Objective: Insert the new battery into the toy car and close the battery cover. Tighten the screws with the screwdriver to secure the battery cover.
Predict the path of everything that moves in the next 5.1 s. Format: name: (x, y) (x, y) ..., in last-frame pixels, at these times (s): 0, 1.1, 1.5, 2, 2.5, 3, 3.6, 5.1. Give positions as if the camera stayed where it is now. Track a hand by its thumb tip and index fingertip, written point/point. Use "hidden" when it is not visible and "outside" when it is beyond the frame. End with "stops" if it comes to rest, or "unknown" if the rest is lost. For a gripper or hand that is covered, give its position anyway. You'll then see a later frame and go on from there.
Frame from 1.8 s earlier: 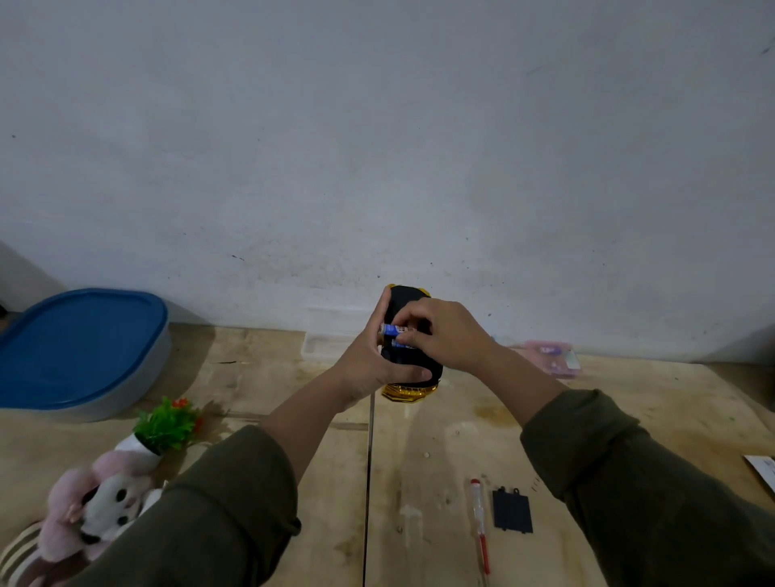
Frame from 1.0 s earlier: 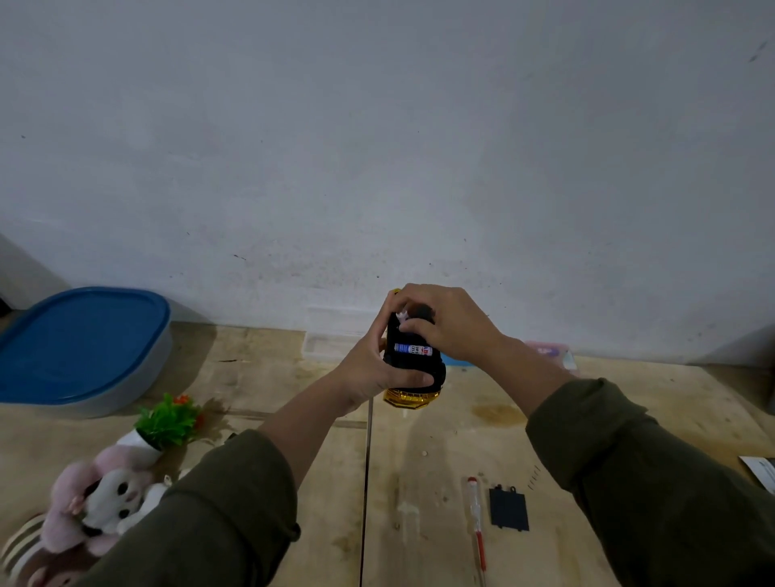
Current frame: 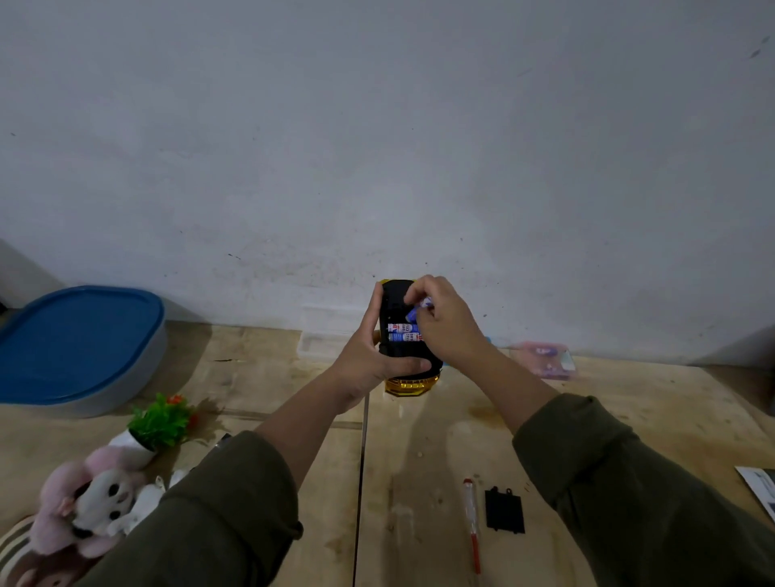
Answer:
yellow toy car: (409, 339) (423, 347) (459, 401) (459, 452) (451, 464) (468, 450) (463, 443) (444, 421)
blue and white AA battery: (403, 328) (419, 341) (454, 398) (456, 445) (449, 459) (459, 445) hidden hidden
blue and white AA battery: (419, 310) (419, 328) (458, 387) (455, 436) (448, 449) (454, 433) hidden hidden
black battery cover: (504, 511) (504, 511) (504, 511) (504, 511) (509, 511) (477, 427) (468, 434) (455, 426)
left hand: (425, 369)/(385, 285) (440, 392)/(404, 293) (478, 451)/(440, 347) (479, 494)/(437, 404) (473, 506)/(427, 416) (496, 495)/(445, 395) (488, 482)/(443, 388) (443, 417)/(420, 373)
right hand: (420, 305)/(405, 299) (404, 334)/(444, 280) (448, 396)/(478, 324) (505, 513)/(497, 454) (511, 507)/(493, 456) (479, 417)/(464, 380) (462, 419)/(447, 391) (448, 392)/(463, 362)

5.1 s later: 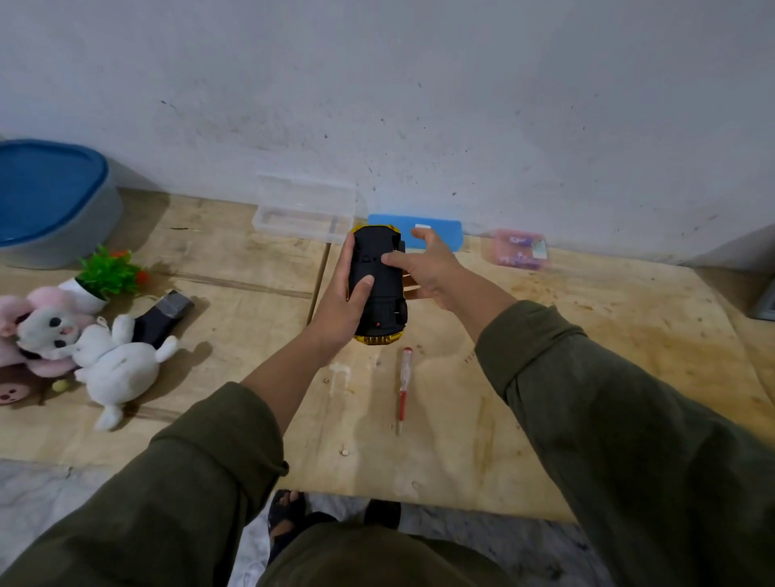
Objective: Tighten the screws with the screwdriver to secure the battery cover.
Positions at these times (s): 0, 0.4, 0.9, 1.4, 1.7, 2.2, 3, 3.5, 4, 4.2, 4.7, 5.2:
yellow toy car: (378, 283) (342, 310) (318, 319) (304, 318) (302, 317) (296, 315) (302, 317) (299, 313) (304, 312) (300, 310) (305, 314) (307, 314)
black battery cover: (379, 282) (342, 308) (314, 314) (296, 315) (293, 313) (287, 311) (293, 313) (290, 309) (295, 308) (291, 307) (296, 310) (298, 310)
red and clear screwdriver: (403, 387) (407, 399) (367, 271) (362, 270) (363, 269) (351, 260) (311, 245) (286, 241) (293, 238) (300, 234) (304, 238) (320, 240)
left hand: (371, 276)/(353, 232) (334, 303)/(319, 262) (311, 307)/(304, 261) (295, 305)/(292, 259) (293, 304)/(291, 257) (289, 303)/(285, 254) (295, 303)/(292, 255) (292, 298)/(289, 251) (298, 297)/(294, 249) (296, 294)/(291, 247) (300, 297)/(297, 251) (301, 301)/(298, 254)
right hand: (382, 254)/(410, 231) (400, 362)/(407, 332) (402, 247)/(402, 242) (390, 250)/(397, 244) (389, 247)/(396, 242) (379, 236)/(383, 226) (296, 223)/(313, 205) (279, 215)/(273, 200) (273, 206)/(285, 196) (293, 202)/(275, 182) (291, 203)/(295, 194) (293, 214)/(301, 193)

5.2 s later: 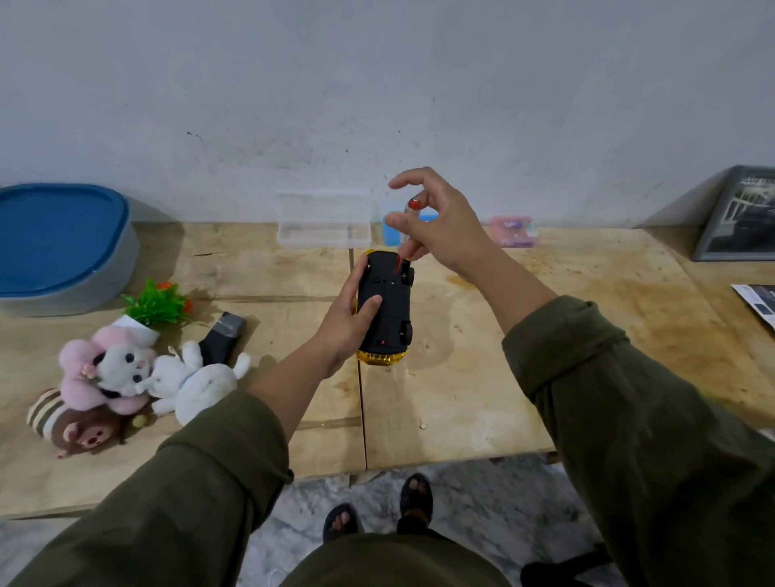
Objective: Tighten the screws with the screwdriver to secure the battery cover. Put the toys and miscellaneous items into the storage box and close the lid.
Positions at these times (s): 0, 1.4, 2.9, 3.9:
yellow toy car: (385, 306) (437, 319) (419, 352) hidden
black battery cover: (387, 301) (442, 313) hidden hidden
red and clear screwdriver: (407, 237) (447, 244) (431, 332) (332, 221)
left hand: (381, 295)/(366, 255) (436, 306)/(417, 262) (448, 366)/(391, 326) (276, 232)/(260, 171)
right hand: (389, 217)/(392, 199) (425, 218)/(435, 218) (432, 336)/(417, 322) (277, 233)/(282, 221)

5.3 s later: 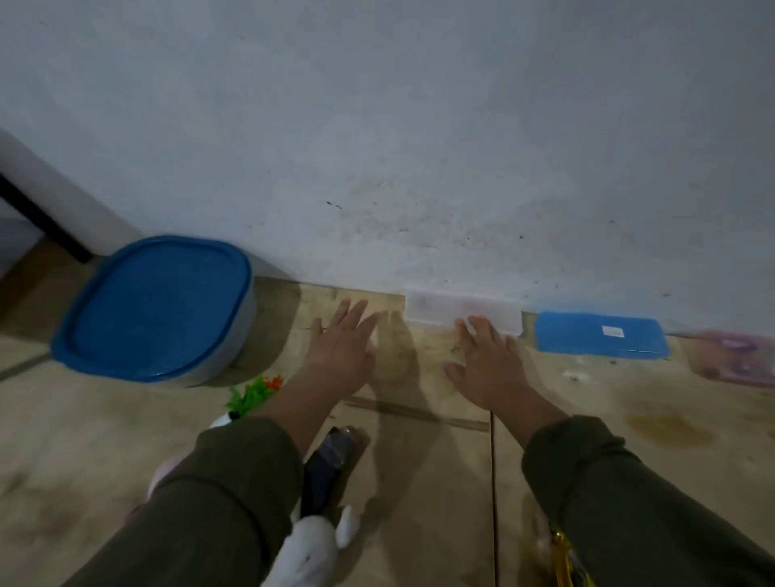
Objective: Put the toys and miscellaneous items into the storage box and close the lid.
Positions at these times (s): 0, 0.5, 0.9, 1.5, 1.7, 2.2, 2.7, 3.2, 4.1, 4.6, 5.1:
blue storage box lid: (155, 307) (155, 307) (151, 305) (109, 285) (33, 327) outside (18, 511) (82, 513) stops
pink and white plush toy: (167, 476) (167, 476) (167, 476) (167, 476) (167, 476) (167, 476) (167, 476) (167, 476) (115, 343) (143, 246) (156, 266)
brown striped plush toy: (154, 555) (154, 555) (154, 555) (154, 555) (154, 555) (154, 555) (154, 555) (154, 555) (75, 427) (132, 296) (169, 311)
white plush bunny: (310, 548) (310, 548) (310, 548) (310, 548) (310, 548) (310, 548) (310, 548) (310, 548) (180, 383) (189, 281) (194, 297)
left hand: (374, 344)/(379, 304) (150, 385)/(149, 311) (130, 368)/(134, 309) (41, 371)/(68, 304) outside outside outside (169, 573)/(226, 491) (78, 484)/(104, 334) (138, 317)/(154, 246) (173, 327)/(173, 258)
right hand: (443, 357)/(461, 316) (185, 357)/(194, 305) (155, 376)/(181, 363) (114, 363)/(126, 334) (48, 432)/(56, 399) outside outside outside/(256, 510) (178, 430)/(142, 324) (179, 304)/(156, 236) (189, 302)/(179, 241)

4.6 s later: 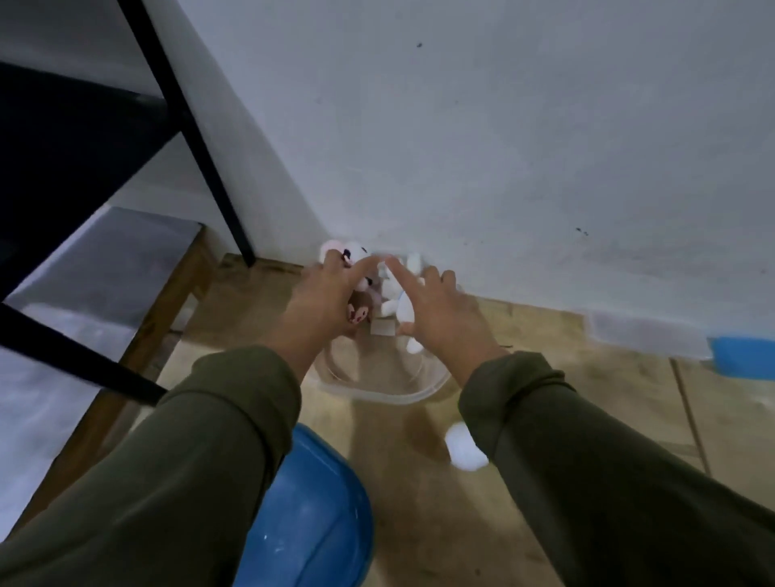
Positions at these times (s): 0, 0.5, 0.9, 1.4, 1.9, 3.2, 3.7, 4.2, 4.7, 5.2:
blue storage box lid: (303, 514) (303, 514) (303, 514) (303, 514) (303, 514) (268, 517) (281, 510) (382, 361) (387, 322) (387, 324)
pink and white plush toy: (348, 258) (350, 277) (350, 277) (350, 277) (350, 277) (350, 277) (350, 277) hidden hidden hidden
brown striped plush toy: (355, 311) (378, 326) (356, 335) (356, 335) (356, 335) (356, 335) (356, 335) hidden hidden hidden
white plush bunny: (404, 297) (417, 314) (424, 328) (424, 328) (424, 328) (424, 328) (424, 328) hidden hidden hidden
small artificial plant in white pot: (466, 445) (466, 445) (466, 445) (498, 456) (414, 315) (355, 394) (355, 394) hidden hidden hidden
small black and gray bottle: (579, 518) (579, 518) (579, 518) (578, 510) (479, 344) (413, 408) (413, 408) hidden hidden hidden
left hand: (359, 333)/(373, 260) (379, 341)/(380, 272) (534, 456)/(536, 377) (487, 477)/(515, 424) (407, 353)/(429, 283) (228, 564)/(173, 531) outside/(126, 566) (305, 396)/(267, 383) (336, 327)/(306, 284) (370, 335)/(351, 287)
right hand: (398, 321)/(392, 253) (419, 320)/(418, 260) (547, 496)/(539, 385) (559, 538)/(557, 462) (465, 378)/(473, 309) (328, 586)/(340, 498) (329, 568)/(360, 480) (405, 368)/(452, 322) (402, 307)/(437, 276) (403, 298)/(426, 267)

